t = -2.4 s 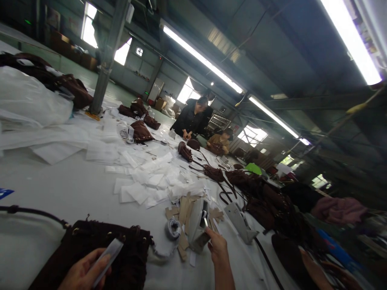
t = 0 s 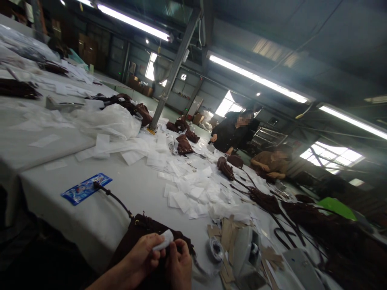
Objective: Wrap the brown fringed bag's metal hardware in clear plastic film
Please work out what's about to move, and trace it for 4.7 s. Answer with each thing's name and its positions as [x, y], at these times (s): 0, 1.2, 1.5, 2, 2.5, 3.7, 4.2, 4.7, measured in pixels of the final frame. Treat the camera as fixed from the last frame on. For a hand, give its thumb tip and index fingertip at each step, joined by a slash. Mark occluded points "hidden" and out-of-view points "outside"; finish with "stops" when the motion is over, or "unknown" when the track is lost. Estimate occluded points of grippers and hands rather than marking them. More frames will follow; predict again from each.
folded clear plastic film: [163, 240] [159, 245] [161, 244] [161, 245] [162, 244] hidden hidden [158, 253]
left hand: [166, 234]/[164, 241] [158, 251]/[159, 241] [155, 247]/[159, 241] [151, 252]/[157, 252] [152, 250]/[156, 251] unknown
right hand: [171, 241]/[172, 243] [160, 248]/[155, 247] [158, 247]/[155, 246] [157, 245]/[154, 252] [160, 243]/[152, 254] [256, 263]/[256, 271] unknown

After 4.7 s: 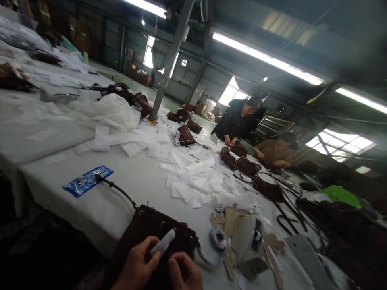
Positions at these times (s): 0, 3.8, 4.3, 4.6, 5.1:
brown fringed bag: [154, 240] hidden hidden hidden [184, 230]
clear plastic film strip: hidden [207, 200] [215, 199] [209, 203] [194, 214]

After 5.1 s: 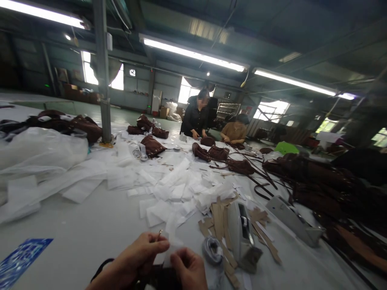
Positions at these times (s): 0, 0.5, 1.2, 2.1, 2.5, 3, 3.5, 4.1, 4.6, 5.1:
brown fringed bag: [158, 278] outside outside outside outside outside outside outside outside outside
clear plastic film strip: [171, 242] [174, 270] [187, 273] [183, 255] [178, 259] [178, 261] [188, 263] [183, 264] [176, 251] [164, 247]
left hand: [169, 239]/[164, 244] [172, 271]/[159, 282] [176, 268]/[165, 275] [182, 267]/[170, 279] [173, 246]/[162, 262] [175, 251]/[163, 265] [170, 247]/[169, 262] [177, 267]/[167, 279] [165, 259]/[168, 228] [158, 264]/[160, 231]
right hand: [171, 253]/[171, 261] [167, 284]/outside [180, 275]/[172, 278] [178, 261]/[175, 254] [180, 251]/[168, 275] [176, 253]/[169, 269] [187, 255]/[182, 264] [185, 257]/[176, 261] [186, 240]/[174, 254] [171, 247]/[163, 269]

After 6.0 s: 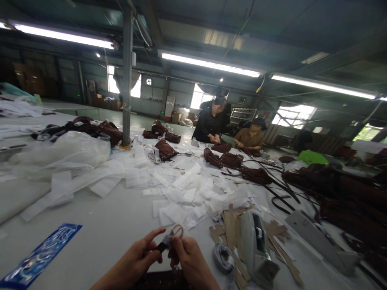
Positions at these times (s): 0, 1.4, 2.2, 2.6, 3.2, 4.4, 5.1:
brown fringed bag: [163, 281] [151, 277] outside [123, 289] [130, 285] [138, 276] [142, 272]
clear plastic film strip: [170, 238] [168, 222] [154, 229] [157, 229] [155, 236] [158, 225] [161, 224]
left hand: [160, 248]/[165, 229] [159, 253]/[165, 238] [147, 243]/[145, 241] [146, 237]/[148, 237] [143, 229]/[148, 233] [153, 225]/[153, 229] [155, 232]/[157, 221]
right hand: [173, 233]/[167, 256] [167, 238]/[163, 231] [159, 229]/[160, 234] [157, 230]/[160, 241] [155, 236]/[156, 251] [160, 228]/[160, 234] [163, 227]/[164, 242]

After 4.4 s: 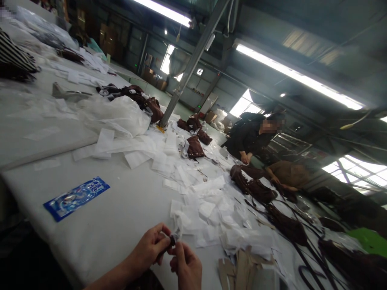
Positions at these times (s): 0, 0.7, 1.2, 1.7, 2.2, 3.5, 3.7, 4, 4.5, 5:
brown fringed bag: [144, 282] [148, 280] [148, 280] [148, 283] [146, 281] [151, 287] [151, 287] [150, 287] outside outside
clear plastic film strip: [177, 236] [179, 236] [180, 239] [177, 240] [183, 239] [177, 244] [179, 248] stops
left hand: [173, 235]/[170, 237] [172, 244]/[176, 229] [173, 242]/[171, 240] [172, 241]/[170, 241] [176, 241]/[174, 246] [169, 251]/[164, 260] [166, 258]/[163, 268] [171, 240]/[164, 253] [173, 252]/[164, 255] [172, 253]/[164, 260]
right hand: [178, 242]/[173, 244] [181, 241]/[175, 255] [180, 245]/[175, 250] [170, 244]/[163, 244] [171, 250]/[168, 250] [170, 256]/[182, 244] [170, 256]/[187, 244] [170, 256]/[188, 242] [171, 258]/[179, 244] [176, 259]/[169, 263]

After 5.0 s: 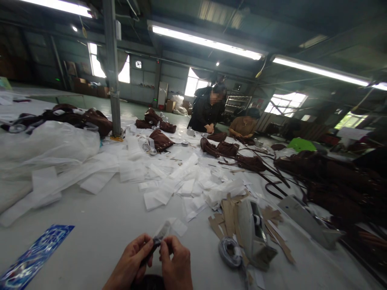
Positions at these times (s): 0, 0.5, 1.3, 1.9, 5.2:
brown fringed bag: [151, 283] [152, 288] outside [144, 287] hidden
clear plastic film strip: [163, 231] [159, 231] [156, 232] [156, 229] hidden
left hand: [155, 238]/[154, 247] [156, 242]/[153, 254] [157, 249]/[153, 257] [150, 242]/[149, 244] unknown
right hand: [163, 239]/[158, 246] [160, 244]/[154, 245] [162, 247]/[158, 253] [155, 245]/[152, 252] unknown

